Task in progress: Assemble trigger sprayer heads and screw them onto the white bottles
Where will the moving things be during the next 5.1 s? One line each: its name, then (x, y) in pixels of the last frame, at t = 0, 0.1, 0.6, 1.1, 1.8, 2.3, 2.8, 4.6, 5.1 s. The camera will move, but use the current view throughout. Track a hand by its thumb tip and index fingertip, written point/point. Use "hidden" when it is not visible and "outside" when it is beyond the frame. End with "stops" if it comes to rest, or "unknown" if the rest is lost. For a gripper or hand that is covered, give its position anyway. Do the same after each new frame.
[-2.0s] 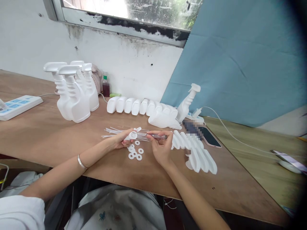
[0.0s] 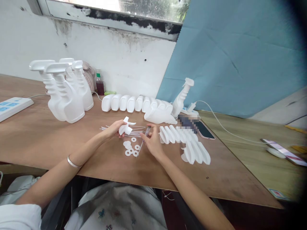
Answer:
white trigger sprayer head: (126, 128) (127, 127) (138, 129) (178, 154) (184, 153) stops
clear-handled screwdriver: (144, 139) (141, 146) (140, 153) stops
white plastic bottle: (71, 105) (71, 105) (71, 105) (71, 105) (71, 105) (71, 103) (77, 118) (78, 139) (90, 162)
white trigger sprayer head: (58, 68) (58, 68) (58, 68) (58, 68) (58, 68) (58, 68) (88, 80) (236, 134) (262, 129)
thin plastic dip tube: hidden hidden hidden hidden hidden hidden hidden (166, 125) (191, 183)
left hand: (128, 124)/(129, 127) (128, 124)/(130, 125) (144, 133)/(139, 129) (155, 159)/(153, 153) (132, 148)/(131, 150) (74, 105)/(64, 109) (79, 123)/(69, 113) (73, 131)/(79, 132) (89, 129)/(95, 137)
right hand: (142, 134)/(146, 127) (138, 138)/(141, 131) (138, 142)/(140, 129) (180, 158)/(180, 156) (184, 150)/(185, 149) (182, 150)/(186, 147) (145, 147)/(145, 139) (239, 122)/(218, 128) (242, 127)/(227, 138)

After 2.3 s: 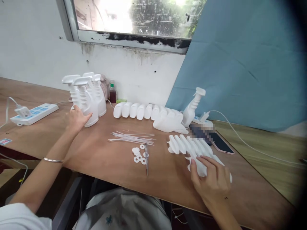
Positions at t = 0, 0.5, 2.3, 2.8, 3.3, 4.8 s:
white plastic bottle: (89, 110) (93, 122) (93, 142) (103, 163) (120, 122) (135, 120)
white trigger sprayer head: (82, 81) (106, 91) (251, 147) (275, 143) (293, 143) (139, 143)
thin plastic dip tube: hidden hidden (173, 133) (194, 184) (201, 178) (180, 198)
left hand: (92, 112)/(84, 115) (96, 127)/(88, 118) (89, 134)/(94, 136) (105, 133)/(109, 141) (114, 122)/(112, 114) (142, 153)/(142, 145)
right hand: (193, 161)/(197, 158) (154, 154)/(154, 146) (253, 135)/(230, 140) (254, 140)/(239, 150) (260, 139)/(245, 148) (141, 154)/(143, 165)

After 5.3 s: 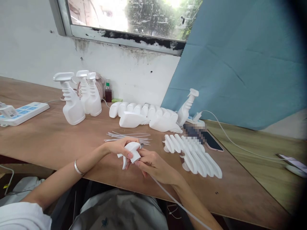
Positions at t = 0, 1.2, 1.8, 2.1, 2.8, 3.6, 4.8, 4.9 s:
clear-handled screwdriver: hidden (143, 159) (152, 133) (140, 141) (150, 134) (152, 136) (158, 173) (157, 174)
white trigger sprayer head: (131, 152) (123, 128) (126, 133) (128, 135) (127, 137) (126, 140) (141, 134) (153, 139)
thin plastic dip tube: (175, 201) (121, 145) stops
left hand: (132, 159)/(137, 151) (122, 122)/(128, 124) (129, 126)/(131, 131) (131, 127)/(132, 133) (133, 130)/(134, 137) (134, 132)/(132, 139) (143, 136)/(143, 131) (154, 142)/(155, 136)
right hand: (137, 161)/(145, 178) (139, 147)/(149, 151) (153, 135)/(160, 132) (139, 144)/(138, 145) (149, 133)/(158, 133) (150, 135)/(160, 131) (145, 159)/(143, 158) (148, 163)/(147, 158)

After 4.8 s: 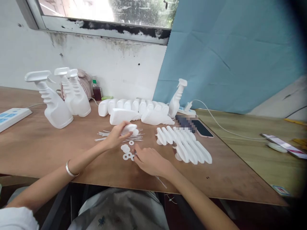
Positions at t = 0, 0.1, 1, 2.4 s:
clear-handled screwdriver: (150, 167) (150, 169) hidden (143, 156)
white trigger sprayer head: (130, 130) (142, 134) (178, 153) (174, 152)
left hand: (133, 132)/(132, 127) (143, 137)/(145, 131) (176, 149)/(177, 154) (91, 103)/(83, 103)
right hand: (136, 155)/(135, 155) (140, 159)/(139, 154) (144, 166)/(139, 157) (144, 159)/(140, 150)

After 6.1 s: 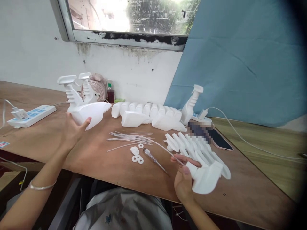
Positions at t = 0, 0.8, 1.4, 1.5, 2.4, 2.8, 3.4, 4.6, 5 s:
clear-handled screwdriver: (155, 160) (155, 160) (155, 160) (155, 160) (155, 160) (155, 160) (155, 160) (150, 145) (147, 145)
white trigger sprayer head: (205, 177) (197, 177) (176, 161) (172, 163) (175, 165) (167, 166) (143, 131) (139, 139) (139, 138)
thin plastic dip tube: (160, 146) (158, 149) (150, 155) (155, 161) (87, 152) (124, 135) hidden hidden hidden
right hand: (184, 165)/(182, 157) (172, 165)/(173, 157) (162, 162)/(165, 155) (157, 166)/(160, 156) (175, 154)/(172, 154) (168, 153)/(163, 156) unknown

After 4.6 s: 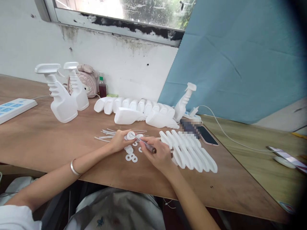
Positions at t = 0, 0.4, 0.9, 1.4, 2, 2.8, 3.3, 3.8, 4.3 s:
clear-handled screwdriver: (146, 144) (144, 145) (154, 136) (152, 139) (155, 138) (149, 153) (137, 164) stops
white trigger sprayer head: (132, 136) (132, 135) (133, 138) (133, 144) (132, 141) (129, 127) (134, 130) (160, 146) (170, 155)
left hand: (137, 139)/(136, 137) (135, 139)/(135, 137) (135, 141)/(135, 140) (134, 147)/(138, 142) (135, 145)/(139, 140) (130, 132)/(135, 123) (135, 131)/(137, 127) (133, 130)/(139, 130) (133, 130)/(134, 129)
right hand: (142, 144)/(144, 146) (139, 145)/(144, 150) (152, 132)/(159, 135) (151, 136)/(159, 136) (153, 133)/(161, 136) (140, 143)/(146, 148) (137, 143)/(139, 136) (164, 150)/(163, 148) (177, 158)/(175, 155)

